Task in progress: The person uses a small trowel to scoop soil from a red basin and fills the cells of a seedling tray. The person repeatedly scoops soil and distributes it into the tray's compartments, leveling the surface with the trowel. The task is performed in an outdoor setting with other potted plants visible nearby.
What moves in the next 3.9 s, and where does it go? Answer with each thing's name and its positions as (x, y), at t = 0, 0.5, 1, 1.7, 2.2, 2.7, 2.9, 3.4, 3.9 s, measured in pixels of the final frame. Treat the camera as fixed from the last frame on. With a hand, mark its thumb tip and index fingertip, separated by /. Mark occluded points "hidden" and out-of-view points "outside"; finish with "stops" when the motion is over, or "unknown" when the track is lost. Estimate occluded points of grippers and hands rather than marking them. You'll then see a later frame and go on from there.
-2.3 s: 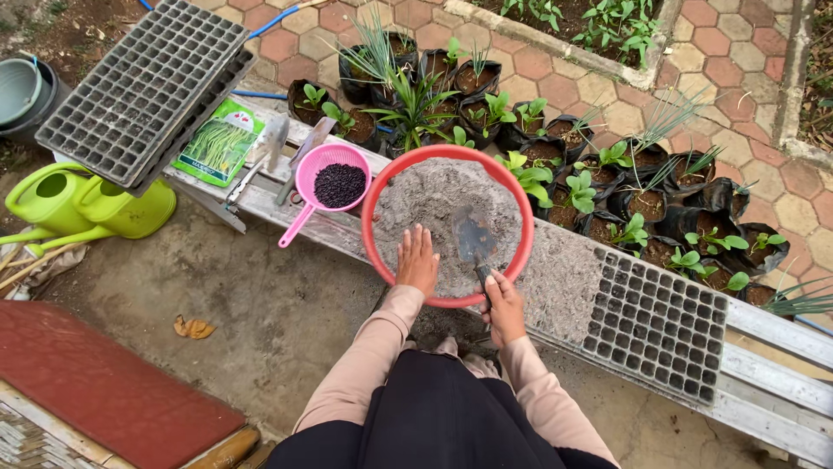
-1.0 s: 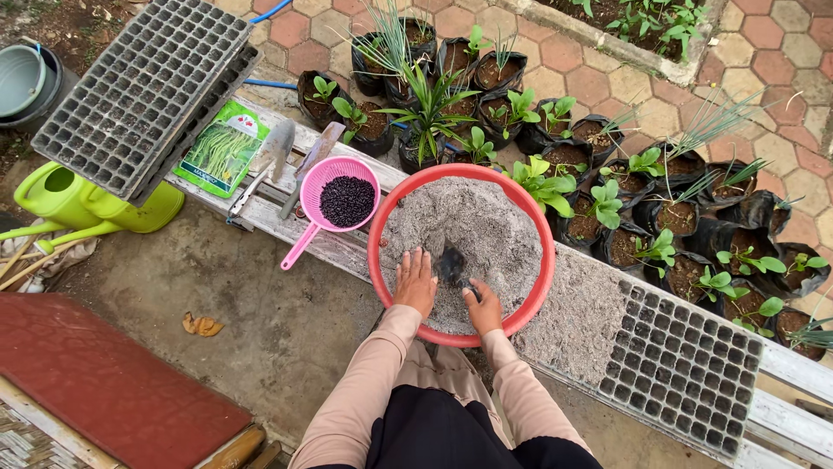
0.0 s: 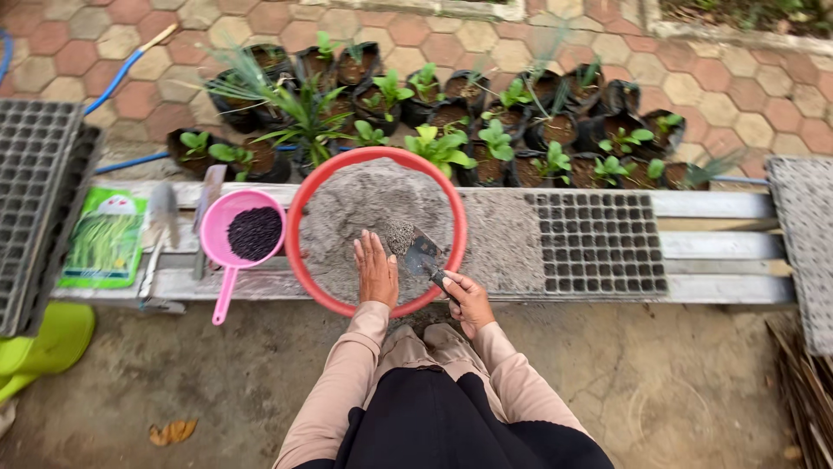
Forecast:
small dark garden trowel: (428, 264) (524, 272) (557, 252) (545, 240) (548, 237) stops
left hand: (392, 258)/(373, 234) (486, 257)/(475, 230) (518, 253)/(503, 230) (520, 244)/(506, 225) (518, 240)/(503, 220) (515, 228)/(505, 208) (510, 222)/(497, 201) (514, 235)/(499, 215) (520, 225)/(504, 206)
right hand: (448, 283)/(444, 274) (539, 295)/(536, 286) (574, 273)/(570, 266) (557, 259)/(558, 251) (559, 256)/(559, 248) (563, 259)/(563, 251) (564, 256)/(564, 248) (563, 252)/(565, 245) (569, 260)/(568, 253)

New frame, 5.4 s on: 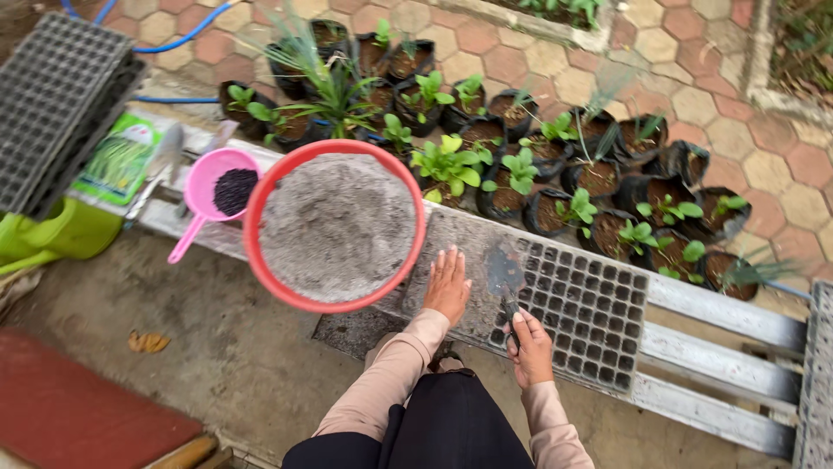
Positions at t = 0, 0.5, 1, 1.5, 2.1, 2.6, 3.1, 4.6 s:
small dark garden trowel: (506, 287) (387, 277) (370, 266) (359, 267) (387, 268) (509, 321) (538, 296) (538, 293)
left hand: (468, 282)/(460, 254) (354, 286)/(339, 263) (318, 279)/(310, 256) (316, 278)/(309, 253) (353, 255)/(345, 227) (449, 287)/(451, 258) (499, 292)/(497, 265) (522, 253)/(523, 229)
right hand: (518, 317)/(513, 308) (403, 303)/(407, 292) (377, 286)/(388, 275) (364, 279)/(373, 272) (399, 297)/(404, 287) (509, 352)/(515, 342) (541, 320)/(546, 312) (542, 327)/(548, 317)

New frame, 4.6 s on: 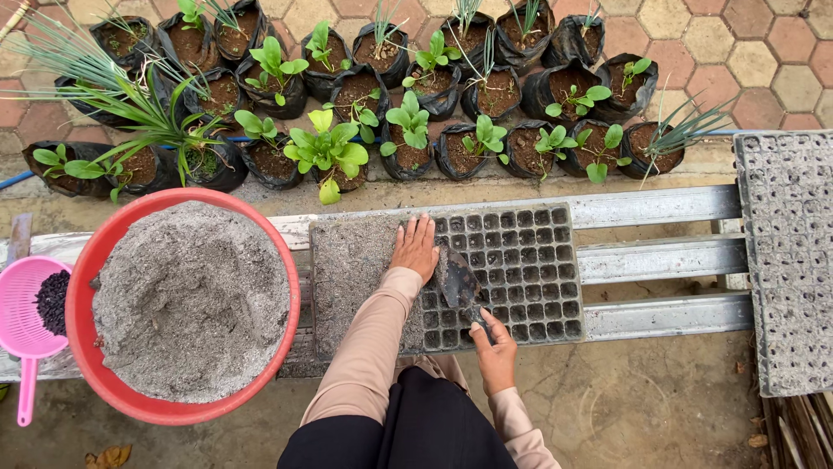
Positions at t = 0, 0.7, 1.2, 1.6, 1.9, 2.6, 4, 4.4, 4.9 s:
small dark garden trowel: (462, 289) (459, 294) (456, 303) (459, 297) (411, 315) (231, 381) (242, 329) (231, 326) (246, 342)
left hand: (436, 248)/(430, 220) (429, 297)/(417, 268) (431, 285)/(421, 256) (430, 313)/(419, 283) (373, 319)/(357, 290) (219, 385)/(198, 360) (202, 360)/(189, 335) (198, 352)/(188, 324) (216, 322)/(197, 291)
right hand: (475, 326)/(480, 310) (469, 328)/(476, 312) (469, 342)/(477, 324) (475, 340)/(478, 324) (432, 353)/(428, 338) (253, 412)/(261, 391) (257, 346)/(267, 330) (238, 344)/(251, 329) (260, 371)/(270, 351)

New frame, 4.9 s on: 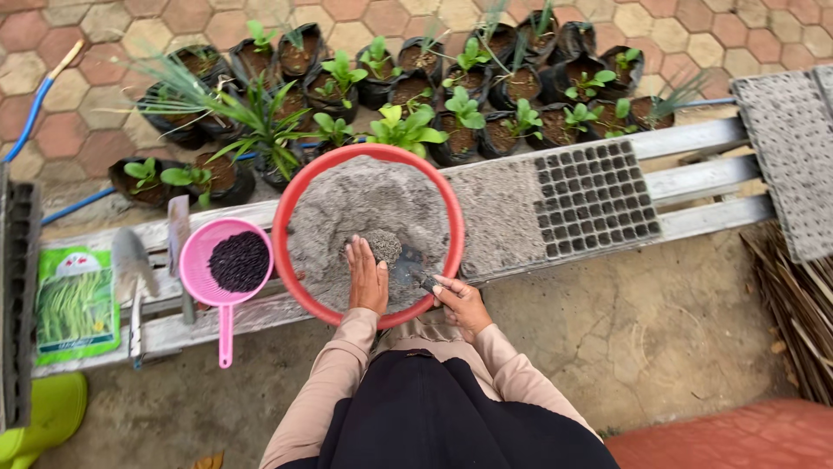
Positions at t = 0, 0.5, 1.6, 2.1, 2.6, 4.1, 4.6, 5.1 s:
small dark garden trowel: (415, 272) (530, 264) (558, 243) (557, 249) (556, 257) (563, 252) (561, 242) (454, 276)
left hand: (382, 264)/(362, 239) (483, 254)/(467, 227) (525, 243)/(505, 221) (525, 247)/(509, 224) (516, 232)/(504, 211) (533, 251)/(522, 225) (516, 265)/(502, 240) (413, 291)/(391, 271)
right hand: (438, 290)/(433, 279) (546, 289)/(542, 277) (565, 268)/(568, 259) (569, 274)/(568, 264) (570, 282)/(568, 272) (579, 283)/(578, 275) (583, 274)/(577, 263) (485, 301)/(477, 287)

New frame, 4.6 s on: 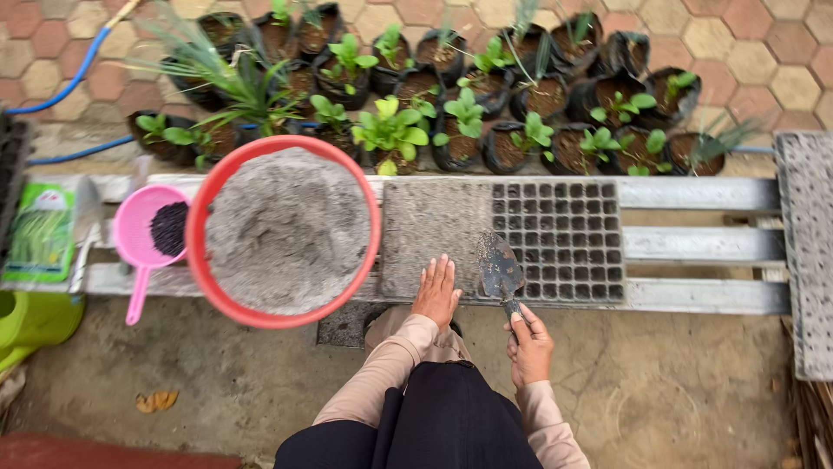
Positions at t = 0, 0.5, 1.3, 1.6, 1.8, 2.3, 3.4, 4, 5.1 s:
small dark garden trowel: (504, 278) (368, 288) (313, 267) (293, 236) (271, 221) (307, 246) (322, 270) (430, 279) (497, 302)
left hand: (458, 291)/(450, 262) (336, 293)/(319, 268) (266, 292)/(249, 267) (265, 280)/(248, 259) (264, 281)/(247, 259) (266, 274)/(253, 252) (277, 256)/(262, 231) (385, 255)/(376, 222) (464, 293)/(458, 260)
right hand: (515, 317)/(517, 304) (388, 320)/(391, 305) (326, 292)/(335, 278) (312, 260)/(320, 243) (291, 243)/(298, 224) (324, 266)/(332, 252) (340, 289)/(344, 279) (443, 311)/(445, 297) (507, 336)/(511, 323)

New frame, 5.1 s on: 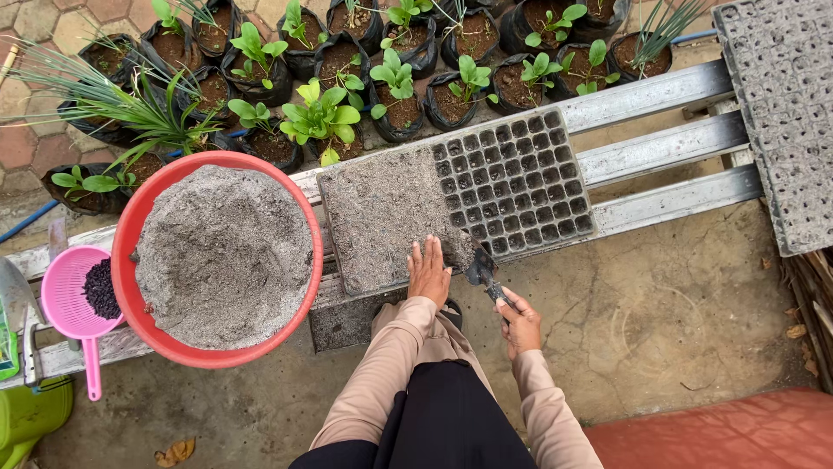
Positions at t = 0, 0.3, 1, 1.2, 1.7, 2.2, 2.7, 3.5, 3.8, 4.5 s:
small dark garden trowel: (483, 271) (486, 270) (487, 271) (495, 270) (500, 268) (496, 265) (490, 263) (490, 257) (494, 249) (386, 262)
left hand: (449, 269)/(436, 238) (454, 271)/(436, 239) (455, 268)/(438, 237) (459, 272)/(443, 243) (464, 257)/(442, 229) (468, 263)/(447, 234) (468, 256)/(448, 228) (461, 238)/(460, 234) (464, 236)/(461, 226) (349, 266)/(340, 249)
right hand: (499, 303)/(501, 289) (500, 303)/(502, 290) (502, 305)/(506, 291) (510, 304)/(511, 291) (515, 301)/(515, 289) (507, 303)/(512, 290) (501, 301)/(510, 288) (501, 296)/(510, 283) (508, 292)/(512, 280) (421, 292)/(418, 276)

